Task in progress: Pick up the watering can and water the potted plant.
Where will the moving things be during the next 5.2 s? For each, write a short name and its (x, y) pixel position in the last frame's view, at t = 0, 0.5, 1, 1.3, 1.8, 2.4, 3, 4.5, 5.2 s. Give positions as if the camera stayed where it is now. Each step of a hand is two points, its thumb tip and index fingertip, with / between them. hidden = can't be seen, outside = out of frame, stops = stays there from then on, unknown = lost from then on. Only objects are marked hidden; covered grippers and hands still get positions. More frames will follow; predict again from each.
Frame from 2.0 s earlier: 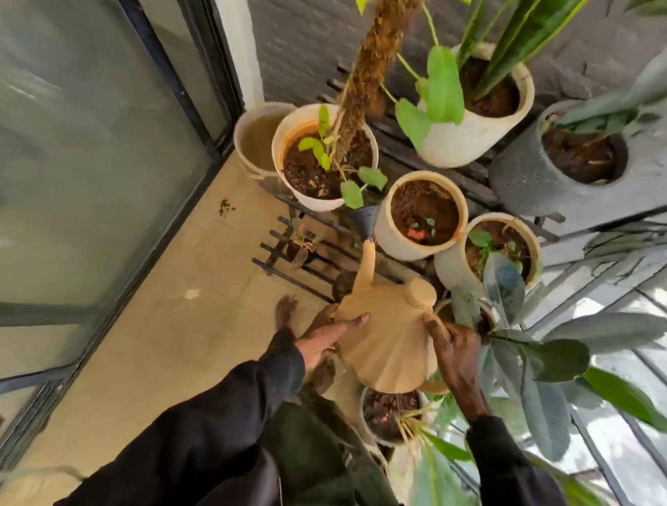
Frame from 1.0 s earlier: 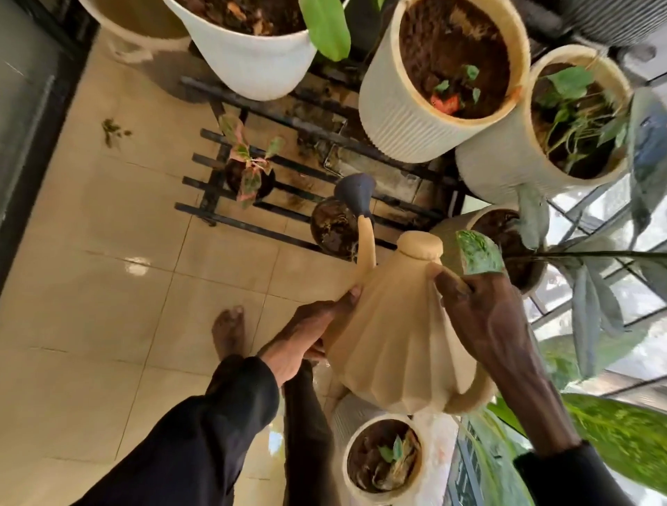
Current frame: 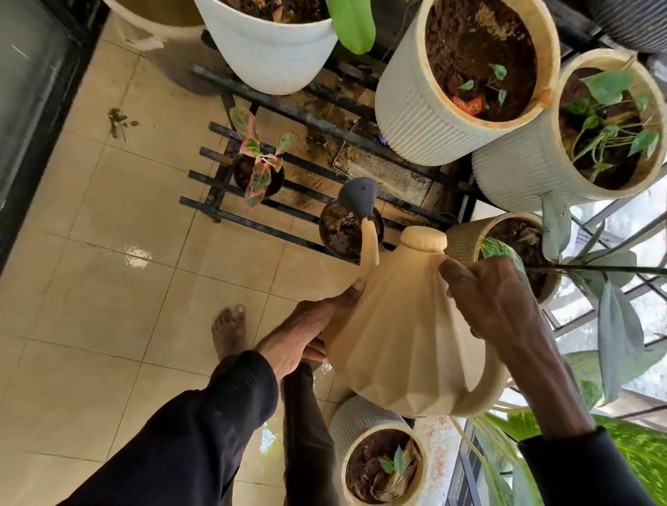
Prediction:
beige watering can: (404, 330) (405, 338) (396, 345) (390, 348) (388, 352) (394, 350) (352, 328) (253, 268) (257, 270)
left hand: (354, 286)/(341, 304) (360, 294)/(346, 317) (363, 308)/(349, 310) (367, 321)/(340, 304) (361, 335)/(332, 310) (370, 337)/(334, 298) (335, 316)/(301, 273) (213, 232)/(228, 261) (219, 238)/(226, 263)
right hand: (440, 252)/(455, 291) (443, 274)/(457, 317) (454, 312)/(454, 357) (447, 331)/(447, 371) (440, 350)/(448, 392) (454, 368)/(445, 405) (413, 351)/(402, 391) (269, 193)/(294, 241) (270, 195)/(296, 242)

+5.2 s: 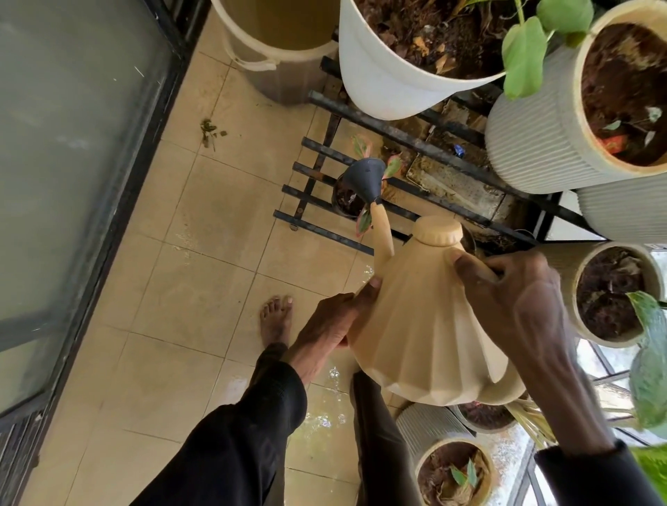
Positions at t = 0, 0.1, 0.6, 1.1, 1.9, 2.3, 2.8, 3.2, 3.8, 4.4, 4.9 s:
beige watering can: (425, 318) (424, 319) (426, 326) (421, 333) (408, 352) (419, 343) (403, 345) (390, 379) outside outside outside
left hand: (378, 280)/(370, 299) (377, 280)/(369, 298) (379, 284)/(368, 301) (380, 291)/(360, 294) (384, 315)/(343, 286) (382, 301)/(355, 282) (364, 271)/(362, 277) (371, 315)/(362, 302) outside/(357, 475) outside outside
right hand: (455, 255)/(482, 302) (454, 254)/(483, 303) (458, 262)/(484, 313) (462, 291)/(487, 351) (465, 354)/(457, 392) (475, 359)/(461, 395) (455, 387)/(432, 415) (432, 434)/(398, 456) outside outside outside

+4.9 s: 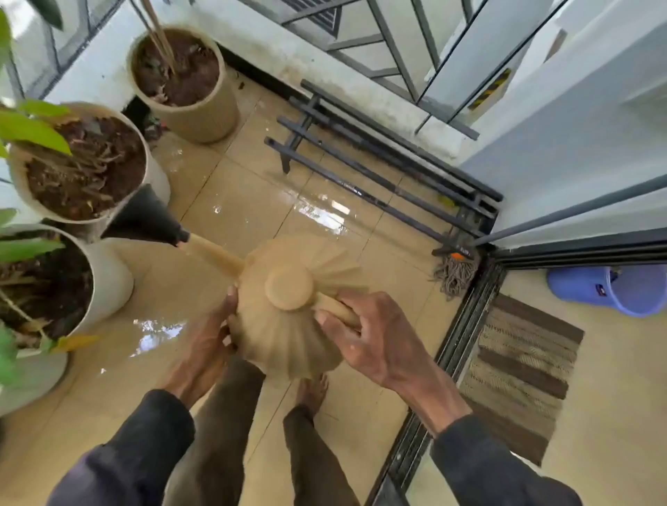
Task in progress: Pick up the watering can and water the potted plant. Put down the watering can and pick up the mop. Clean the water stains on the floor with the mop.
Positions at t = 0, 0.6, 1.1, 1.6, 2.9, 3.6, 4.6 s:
beige watering can: (295, 304) (362, 201) (402, 158) (406, 146) (428, 152) stops
gray and orange string mop: (568, 212) (568, 212) (568, 212) (568, 212) (568, 212) (638, 169) outside
left hand: (236, 293)/(247, 296) (317, 189)/(322, 196) (374, 153)/(372, 152) (379, 141)/(368, 142) outside outside outside
right hand: (316, 310)/(319, 313) (397, 211)/(393, 209) (434, 165)/(432, 164) (432, 164)/(433, 156) outside outside unknown

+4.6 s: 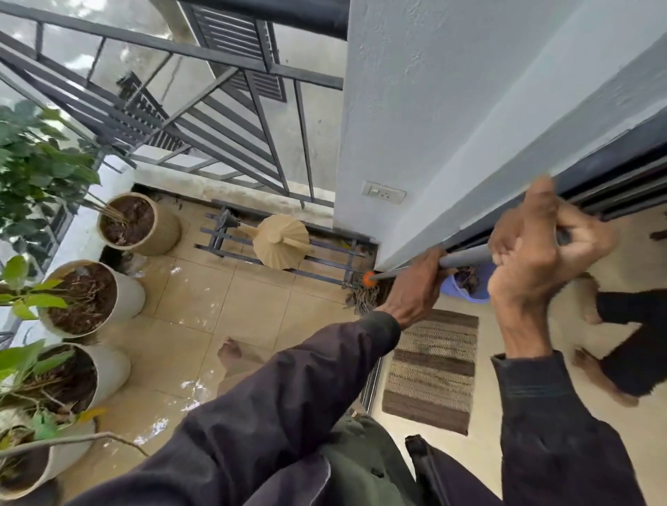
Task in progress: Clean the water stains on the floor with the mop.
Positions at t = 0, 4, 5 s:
gray and orange string mop: (443, 263) (332, 327) (280, 302)
left hand: (447, 268)/(441, 263) (297, 333)/(305, 326) (218, 314)/(224, 309)
right hand: (528, 174)/(508, 231) (319, 372)/(308, 411) (154, 347)/(135, 388)

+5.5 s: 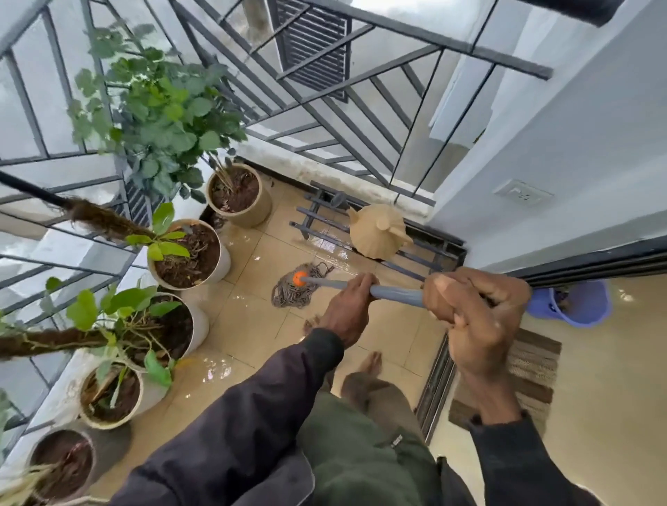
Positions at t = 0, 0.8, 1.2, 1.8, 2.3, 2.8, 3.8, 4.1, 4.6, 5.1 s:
gray and orange string mop: (367, 290) (320, 265) (297, 298) (307, 252) (291, 284) (320, 290) (346, 292) (330, 280) (365, 284) (400, 294)
left hand: (371, 293)/(374, 290) (335, 271)/(337, 266) (327, 300)/(328, 299) (325, 260)/(332, 256) (319, 290)/(323, 287) (343, 299)/(354, 296) (349, 301)/(364, 299) (339, 285)/(349, 282) (374, 291)/(383, 289) (392, 297)/(403, 299)
right hand: (435, 274)/(450, 317) (345, 252)/(354, 285) (341, 275)/(337, 316) (322, 238)/(321, 273) (329, 252)/(321, 288) (298, 321)/(297, 371) (383, 337)/(381, 364) (368, 275)/(364, 312) (436, 318)/(426, 351) (500, 335)/(496, 359)

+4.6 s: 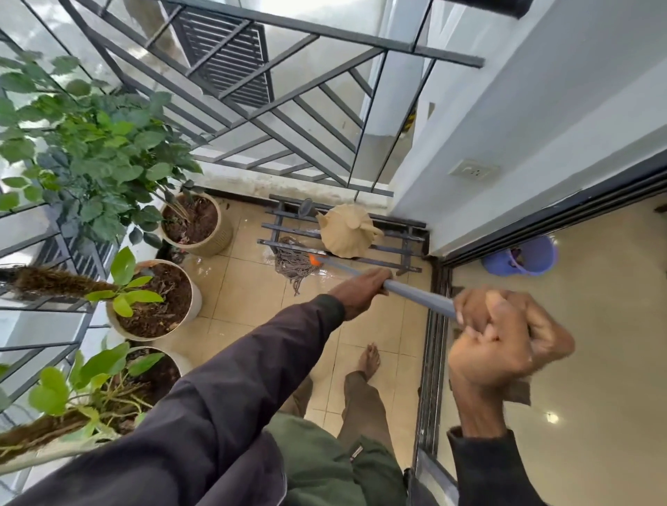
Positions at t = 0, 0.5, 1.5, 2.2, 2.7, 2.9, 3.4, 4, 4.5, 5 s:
gray and orange string mop: (381, 283) (408, 284) (394, 270) (304, 260) (268, 269) (257, 285) (239, 166) (243, 121) (253, 162) (228, 89)
left hand: (378, 287)/(387, 283) (393, 289)/(403, 289) (380, 280)/(389, 277) (298, 271)/(312, 258) (282, 278)/(284, 271) (270, 293)/(275, 286) (260, 193)/(265, 185) (259, 149)/(259, 151) (268, 193)/(266, 188) (241, 132)/(249, 119)
right hand: (478, 296)/(487, 328) (519, 298)/(528, 320) (509, 268)/(521, 285) (382, 260)/(389, 280) (337, 219)/(341, 237) (314, 211)/(314, 226) (264, 80)/(271, 76) (254, 22)/(262, 36) (269, 48)/(276, 44) outside

